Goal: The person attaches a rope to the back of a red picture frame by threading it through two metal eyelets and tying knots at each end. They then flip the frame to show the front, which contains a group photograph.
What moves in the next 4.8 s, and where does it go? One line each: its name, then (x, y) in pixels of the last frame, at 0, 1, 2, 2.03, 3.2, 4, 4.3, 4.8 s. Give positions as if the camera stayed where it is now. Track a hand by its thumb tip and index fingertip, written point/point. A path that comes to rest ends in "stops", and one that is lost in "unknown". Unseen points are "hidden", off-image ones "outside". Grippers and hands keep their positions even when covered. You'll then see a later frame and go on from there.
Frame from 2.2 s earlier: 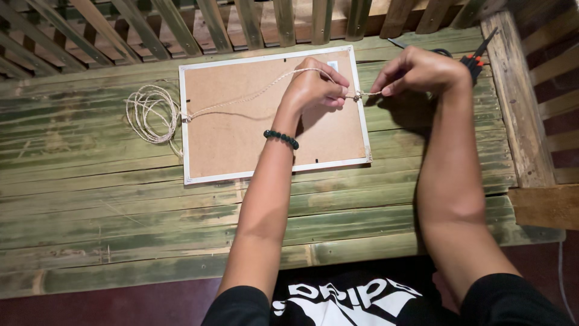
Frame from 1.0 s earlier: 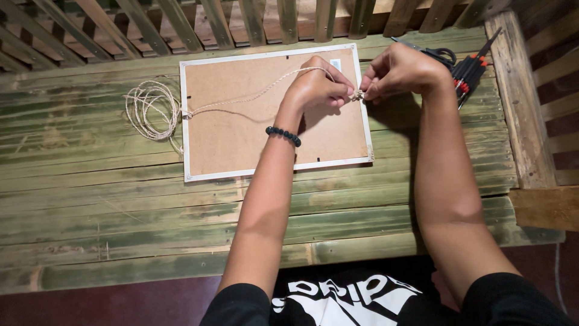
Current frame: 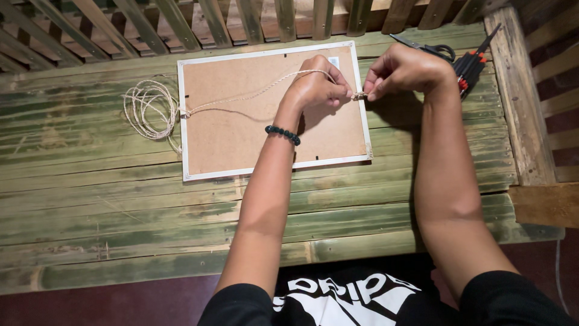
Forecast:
beige twine hanging rope: (273, 84) (273, 83) (277, 71) (279, 71) (281, 96) (280, 88) (279, 90) (276, 106)
left hand: (347, 92)/(347, 91) (340, 66)/(337, 106) (329, 67)/(341, 47) (332, 71)/(344, 50) (362, 86)/(351, 87) (352, 84)/(352, 88) (360, 90)/(353, 92) (350, 80)/(354, 76)
right hand: (376, 98)/(369, 93) (368, 91)/(366, 86) (377, 83)/(369, 74) (377, 83)/(369, 74) (369, 91)/(369, 88) (372, 89)/(367, 86) stops

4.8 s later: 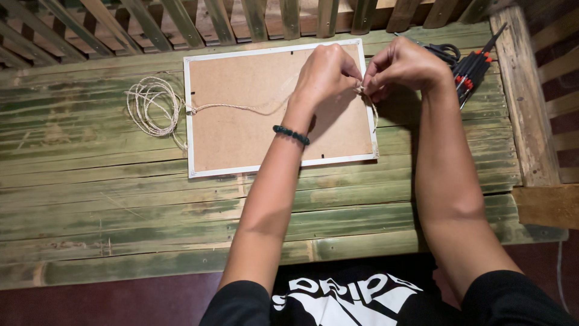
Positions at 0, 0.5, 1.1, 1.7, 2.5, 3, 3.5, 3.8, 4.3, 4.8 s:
beige twine hanging rope: (278, 104) (281, 103) (281, 95) (277, 86) (274, 86) (282, 73) (276, 56) (279, 53) stops
left hand: (353, 79)/(356, 75) (356, 85)/(349, 95) (356, 80)/(354, 81) (351, 73)/(348, 76) (362, 54)/(361, 48) (262, 92)/(270, 82) (262, 51)/(262, 39) (269, 54)/(269, 42) (258, 37)/(263, 34) (255, 36)/(261, 36)
right hand: (375, 85)/(369, 84) (371, 86)/(368, 86) (373, 84)/(367, 81) (370, 93)/(363, 86) (362, 76)/(361, 65) (369, 73)/(365, 69) (375, 70)/(372, 66) (376, 72)/(374, 68) (380, 79)/(378, 85) (384, 86)/(380, 87)

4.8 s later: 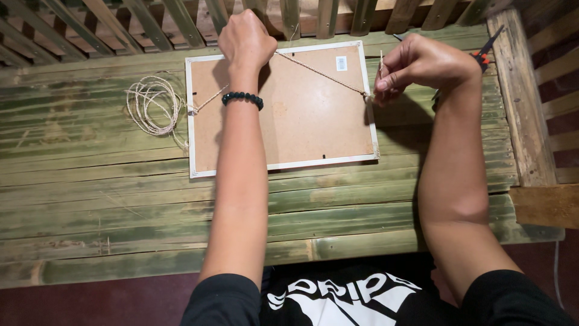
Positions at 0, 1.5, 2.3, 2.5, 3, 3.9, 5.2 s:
right hand: (383, 87)/(379, 89) (369, 81)/(368, 76) (366, 90)/(362, 85) (367, 90)/(363, 85) (369, 95)/(365, 88) (364, 87)/(357, 75) (371, 106)/(369, 107)

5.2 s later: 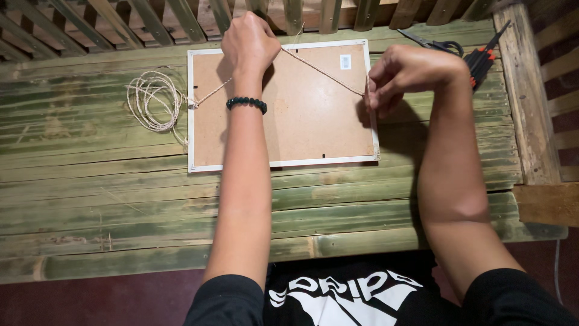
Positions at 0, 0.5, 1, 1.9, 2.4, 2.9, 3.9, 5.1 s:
beige twine hanging rope: (286, 51) (286, 51) (286, 51) (285, 47) (284, 50) (285, 49) (281, 94) (271, 66)
left hand: (262, 37)/(269, 31) (261, 39)/(270, 34) (261, 39)/(270, 34) (271, 44)/(272, 41) (267, 44)/(272, 41) (273, 44)/(269, 41) (353, 98)/(333, 83) (353, 55)/(336, 64)
right hand: (374, 102)/(371, 103) (382, 70)/(376, 65) (374, 84)/(366, 77) (360, 80)/(355, 78) (362, 95)/(358, 86) (359, 80)/(359, 81) (362, 91)/(361, 87) (364, 85)/(363, 84)

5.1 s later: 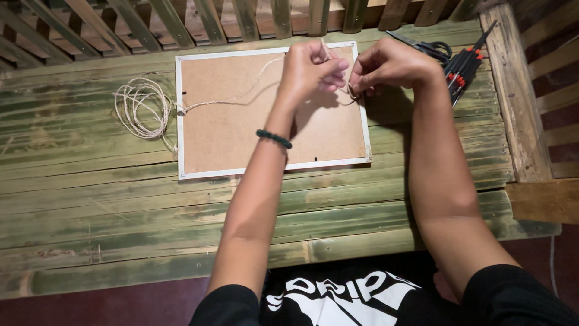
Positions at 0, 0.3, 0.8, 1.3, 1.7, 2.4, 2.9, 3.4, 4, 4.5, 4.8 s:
beige twine hanging rope: (262, 71) (270, 81) (270, 83) (271, 81) (271, 79) (270, 79) stops
left hand: (343, 58)/(327, 67) (351, 53)/(349, 51) (356, 88)/(349, 87) (351, 91)/(350, 87) (346, 96)/(348, 88) (346, 90)/(349, 86) (346, 91)/(350, 86) (346, 92)/(352, 81) (349, 89)/(351, 86) stops
right hand: (356, 87)/(354, 87) (352, 75)/(347, 69) (357, 67)/(358, 55) (363, 83)/(361, 77) (362, 89)/(358, 89) (355, 49)/(355, 39) (375, 64)/(377, 60) (379, 72)/(375, 66) (370, 75)/(366, 72) (366, 80)/(361, 76) (366, 81)/(362, 74)

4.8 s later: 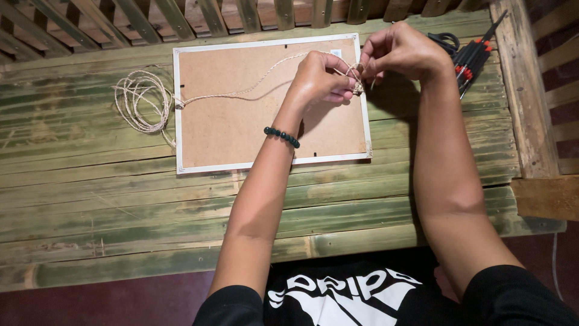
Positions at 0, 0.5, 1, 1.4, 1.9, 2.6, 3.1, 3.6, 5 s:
beige twine hanging rope: (271, 68) (272, 66) (272, 65) (272, 64) (272, 65) (271, 65) (261, 59) (260, 60) (274, 69)
left hand: (353, 81)/(353, 79) (351, 82)/(352, 77) (354, 77)/(355, 67) (355, 78)/(358, 65) (347, 76)/(351, 71) (344, 73)/(347, 70) (337, 65)/(339, 70) (334, 62)/(335, 68) (351, 72)/(352, 80)
right hand: (369, 74)/(364, 67) (369, 83)/(363, 76) (365, 81)/(365, 76) (363, 81)/(370, 69) (363, 96)/(357, 86) (356, 98)/(354, 91) (374, 81)/(373, 74) (380, 90)/(377, 85) (372, 89)/(366, 83)

